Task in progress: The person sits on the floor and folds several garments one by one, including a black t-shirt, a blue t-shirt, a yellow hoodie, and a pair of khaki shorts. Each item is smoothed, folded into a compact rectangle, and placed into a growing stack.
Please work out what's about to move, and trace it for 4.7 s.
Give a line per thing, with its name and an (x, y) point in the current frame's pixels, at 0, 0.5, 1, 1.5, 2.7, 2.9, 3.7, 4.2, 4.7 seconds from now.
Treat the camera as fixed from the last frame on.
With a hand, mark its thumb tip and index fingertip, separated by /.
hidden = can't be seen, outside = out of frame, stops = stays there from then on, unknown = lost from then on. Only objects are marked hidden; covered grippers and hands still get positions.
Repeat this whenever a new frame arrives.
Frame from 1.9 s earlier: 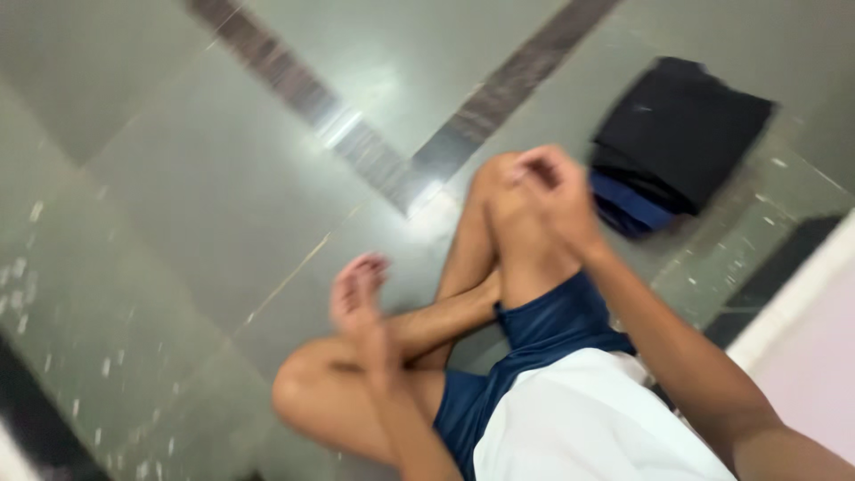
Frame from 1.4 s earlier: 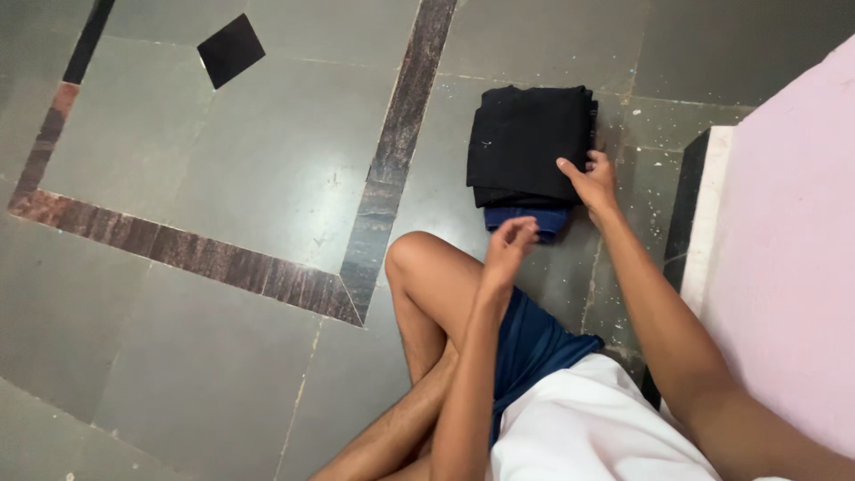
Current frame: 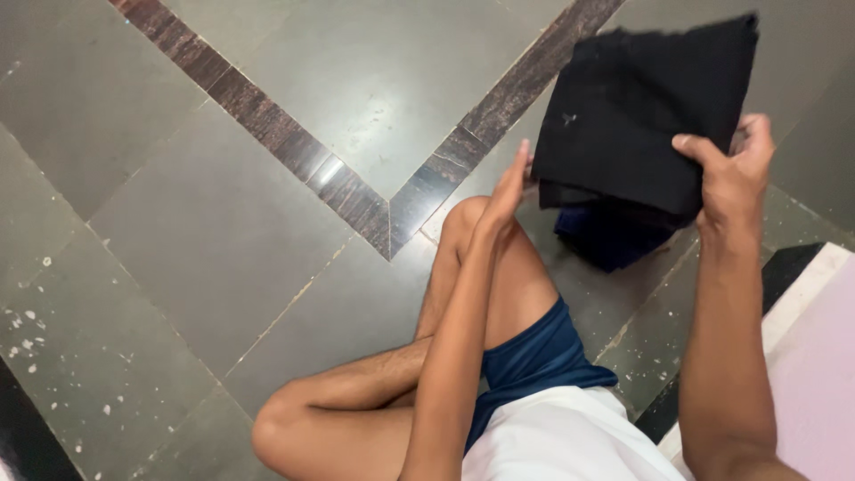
folded black trousers: (644, 120) (565, 169) (247, 303) outside hidden hidden hidden outside outside
folded dark navy jeans: (608, 243) (608, 243) (608, 243) (608, 243) (608, 243) (608, 243) (674, 195) (447, 239) outside
left hand: (524, 150)/(533, 151) (516, 183)/(512, 162) (275, 330)/(233, 284) outside (386, 281)/(387, 272) (604, 239)/(605, 228) (619, 235)/(621, 222) (424, 296)/(402, 269) outside
right hand: (677, 146)/(717, 125) (613, 177)/(644, 152) (364, 262)/(368, 209) outside/(129, 458) (477, 242)/(467, 227) (635, 192)/(699, 172) (676, 189)/(689, 189) (523, 240)/(512, 181) (211, 470)/(197, 438)

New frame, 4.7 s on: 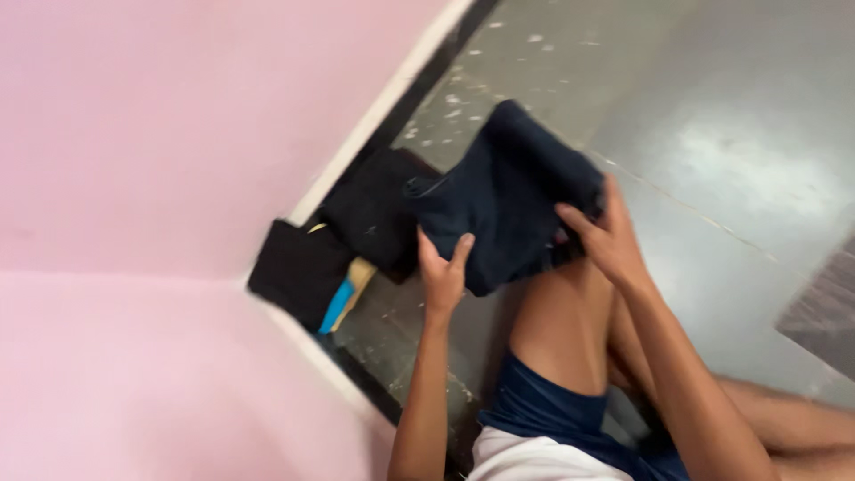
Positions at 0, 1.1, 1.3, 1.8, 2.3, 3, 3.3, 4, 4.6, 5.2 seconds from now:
folded dark navy jeans: (505, 198) (376, 261) stops
folded blue jeans: outside outside outside outside outside outside outside (345, 194) (344, 216) (353, 206)
left hand: (470, 235)/(435, 206) (639, 236)/(659, 231) outside outside outside outside (773, 338)/(760, 295) (321, 242)/(281, 244) (331, 257)/(296, 243) (312, 290)/(276, 291)
right hand: (560, 210)/(576, 183) (786, 333)/(780, 313) outside outside outside outside outside (391, 225)/(382, 206) (362, 251)/(361, 212) (318, 242)/(313, 202)

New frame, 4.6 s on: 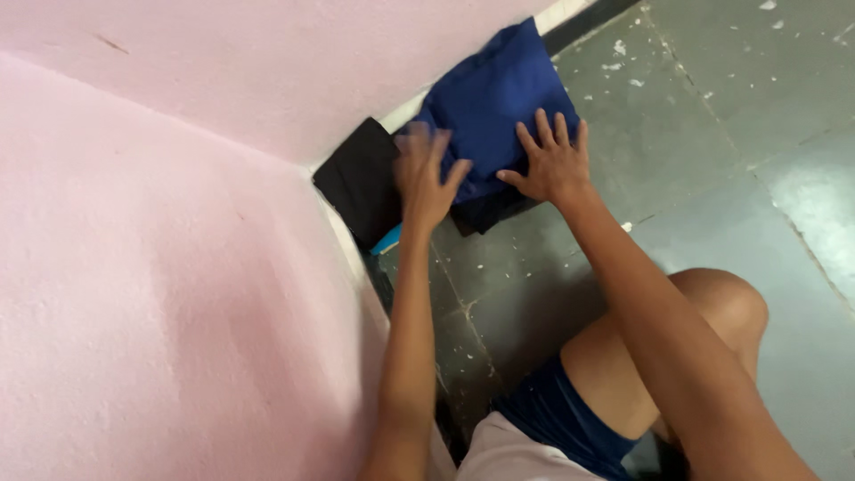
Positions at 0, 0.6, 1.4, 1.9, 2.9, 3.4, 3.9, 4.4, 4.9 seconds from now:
folded blue jeans: (497, 114) (518, 109) hidden hidden (568, 27) stops
folded khaki shorts: outside outside outside outside outside (660, 197) (499, 98) (483, 95) (472, 86)
left hand: (468, 165)/(435, 125) (421, 183)/(380, 162) outside outside outside (594, 245)/(568, 182) (498, 150)/(450, 110) (500, 129)/(466, 84) (487, 120)/(466, 84)
right hand: (504, 174)/(525, 124) (466, 142)/(484, 85) outside outside unknown

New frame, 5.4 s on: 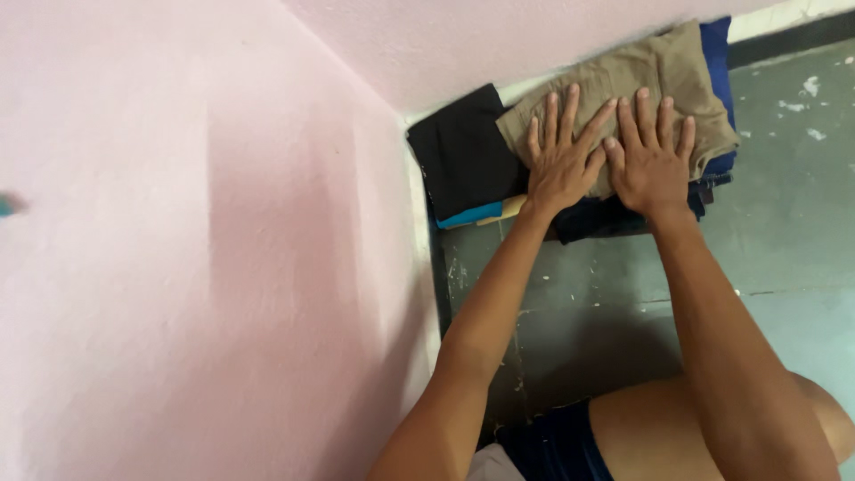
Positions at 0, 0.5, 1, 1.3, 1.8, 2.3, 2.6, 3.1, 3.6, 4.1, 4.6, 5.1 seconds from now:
folded khaki shorts: (621, 110) (633, 106) (516, 92) stops
black long-sleeved shirt with white logo: (464, 152) (464, 152) (484, 147) (487, 147) (776, 445) outside outside outside outside outside outside outside
left hand: (604, 147)/(608, 102) (616, 155)/(615, 104) (542, 214)/(507, 185) (533, 208)/(521, 187) outside outside outside outside/(839, 340) outside (747, 406)/(793, 365) (729, 401)/(805, 372) (759, 385)/outside
right hand: (608, 145)/(622, 103) (658, 173)/(679, 143) outside/(683, 450) outside outside outside outside outside outside outside outside outside

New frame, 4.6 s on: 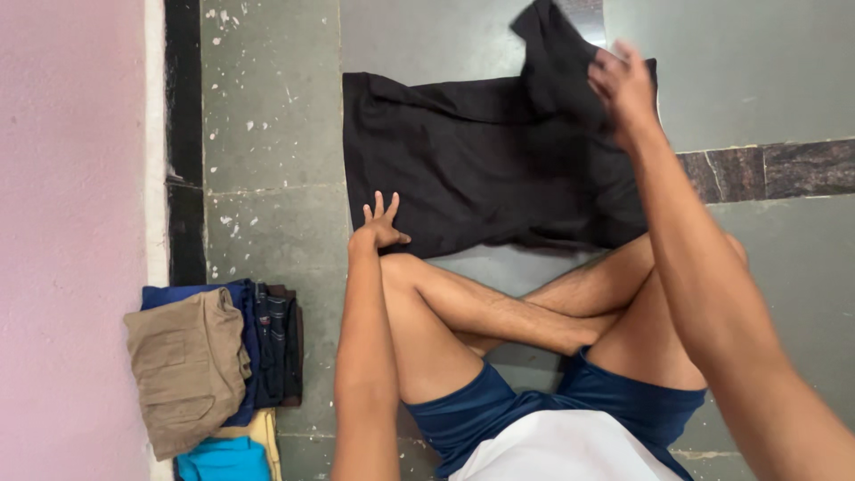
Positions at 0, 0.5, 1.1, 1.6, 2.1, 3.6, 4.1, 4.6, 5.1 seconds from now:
black long-sleeved shirt with white logo: (497, 163) (497, 145) (493, 137) (473, 140) (490, 133) (547, 157) (556, 159) (548, 163) (548, 151)
left hand: (410, 245)/(395, 195) (391, 232)/(377, 174) (385, 208)/(355, 186) (384, 198)/(372, 192) (363, 218)/(332, 211) (468, 151)/(442, 125) (492, 179)/(455, 143) (490, 178)/(454, 142) unknown
right hand: (617, 65)/(613, 51) (589, 191)/(586, 155) (513, 290)/(498, 271) (481, 89)/(474, 56) (581, 171)/(606, 136) (622, 39)/(624, 21) (581, 16)/outside (552, 45)/(558, 24) outside

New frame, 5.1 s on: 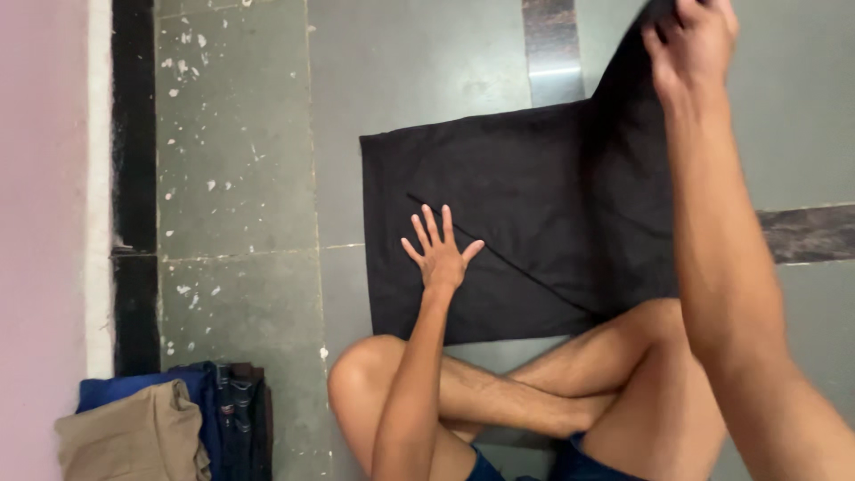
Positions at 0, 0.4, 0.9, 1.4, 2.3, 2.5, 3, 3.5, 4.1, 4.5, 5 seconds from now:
black long-sleeved shirt with white logo: (548, 220) (526, 212) (529, 220) (527, 221) (534, 212) (529, 215) (541, 243) (544, 221) (535, 215) (533, 207) (527, 195)
right hand: (678, 3)/outside (549, 336)/(534, 313) (584, 229)/(588, 214) (595, 235)/(595, 217) (576, 231)/(566, 230) (501, 285)/(490, 282) (479, 291)/(470, 271) (621, 235)/(633, 222) (627, 118)/(629, 122) (674, 78)/(678, 69) (562, 242)/(573, 197)

